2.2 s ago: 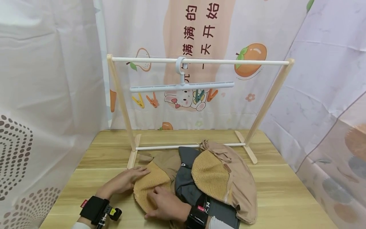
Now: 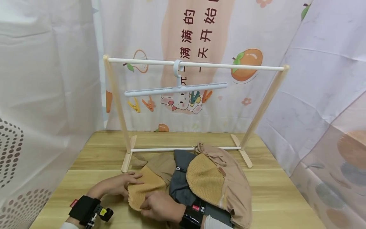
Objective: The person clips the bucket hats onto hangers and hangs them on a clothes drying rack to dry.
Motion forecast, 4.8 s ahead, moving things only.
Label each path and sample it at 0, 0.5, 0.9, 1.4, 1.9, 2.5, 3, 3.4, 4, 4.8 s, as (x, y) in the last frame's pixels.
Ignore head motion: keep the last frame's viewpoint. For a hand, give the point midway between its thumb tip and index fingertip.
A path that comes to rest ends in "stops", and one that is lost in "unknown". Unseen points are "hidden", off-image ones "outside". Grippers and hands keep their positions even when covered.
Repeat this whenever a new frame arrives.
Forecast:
khaki bucket hat with straw crown: (158, 183) (159, 179) (159, 173) (158, 171) (157, 171) (157, 175) (158, 180) (160, 179) (163, 177) (170, 168)
left hand: (140, 193) (142, 183) (142, 177) (143, 172) (143, 166) (144, 160) (143, 154) (143, 150) (147, 145) (157, 136)
right hand: (141, 215) (145, 202) (146, 195) (150, 187) (154, 182) (157, 178) (156, 173) (158, 170) (161, 166) (174, 157)

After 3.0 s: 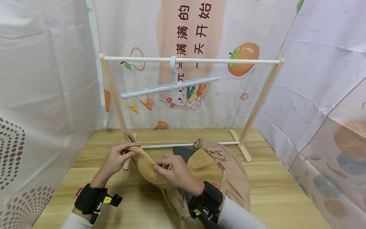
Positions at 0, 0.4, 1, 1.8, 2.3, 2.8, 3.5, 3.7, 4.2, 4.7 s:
khaki bucket hat with straw crown: (157, 175) (159, 174) (162, 171) (168, 162) (172, 157) (178, 153) (182, 148) (183, 147) (188, 143) (190, 139)
left hand: (141, 150) (142, 147) (145, 142) (154, 132) (157, 127) (164, 126) (172, 124) (174, 123) (181, 118) (183, 116)
right hand: (154, 168) (156, 165) (159, 161) (172, 152) (181, 147) (187, 141) (190, 135) (191, 133) (195, 128) (198, 121)

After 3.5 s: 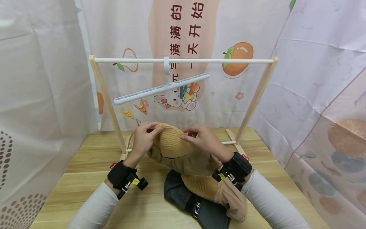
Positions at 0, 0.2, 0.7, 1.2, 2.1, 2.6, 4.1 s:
khaki bucket hat with straw crown: (176, 150) (177, 149) (182, 144) (185, 140) (187, 132) (188, 131) (191, 131)
left hand: (166, 126) (168, 124) (175, 120) (177, 117) (182, 111) (184, 110) (188, 108)
right hand: (184, 137) (185, 135) (190, 129) (192, 122) (195, 100) (195, 93) (191, 89)

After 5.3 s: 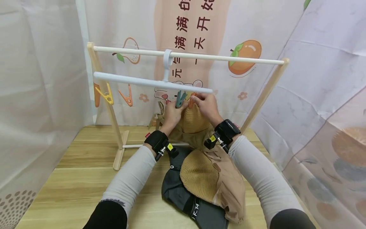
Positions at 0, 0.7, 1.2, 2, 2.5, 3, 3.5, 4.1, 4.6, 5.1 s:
khaki bucket hat with straw crown: (193, 126) (192, 128) (191, 129) (189, 127) (185, 122) (184, 123) (181, 124) (177, 124) (174, 122) (172, 121)
left hand: (190, 104) (185, 106) (181, 108) (176, 113) (172, 110) (170, 111) (166, 112) (159, 116) (155, 118) (155, 122)
right hand: (195, 96) (200, 106) (205, 119) (205, 120) (206, 115) (202, 116) (200, 116) (204, 119) (205, 122) (206, 125)

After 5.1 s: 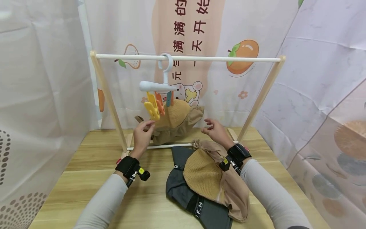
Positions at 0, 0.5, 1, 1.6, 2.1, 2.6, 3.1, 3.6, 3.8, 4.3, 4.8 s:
dark gray bucket hat: (185, 191) (185, 191) (185, 191) (185, 191) (185, 191) (185, 191) (181, 188) (181, 187) (181, 186) stops
left hand: (157, 123) (161, 130) (169, 140) (171, 150) (173, 159) (173, 168) (177, 174) (178, 180) stops
right hand: (206, 125) (202, 131) (199, 137) (194, 151) (187, 166) (182, 180) (180, 198) (181, 202) (181, 202) (182, 201) (181, 204)

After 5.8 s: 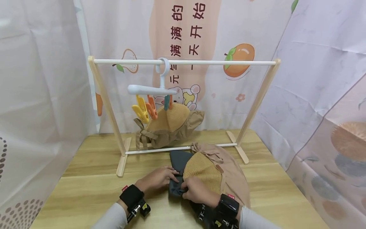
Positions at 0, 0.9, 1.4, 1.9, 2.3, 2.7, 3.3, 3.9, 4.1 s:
dark gray bucket hat: (181, 184) (184, 181) (186, 178) (187, 177) stops
left hand: (177, 183) (181, 181) (181, 174) (182, 170) (182, 166) (181, 163) (179, 157) (177, 153) (177, 151)
right hand: (185, 198) (189, 187) (190, 182) (190, 178) unknown

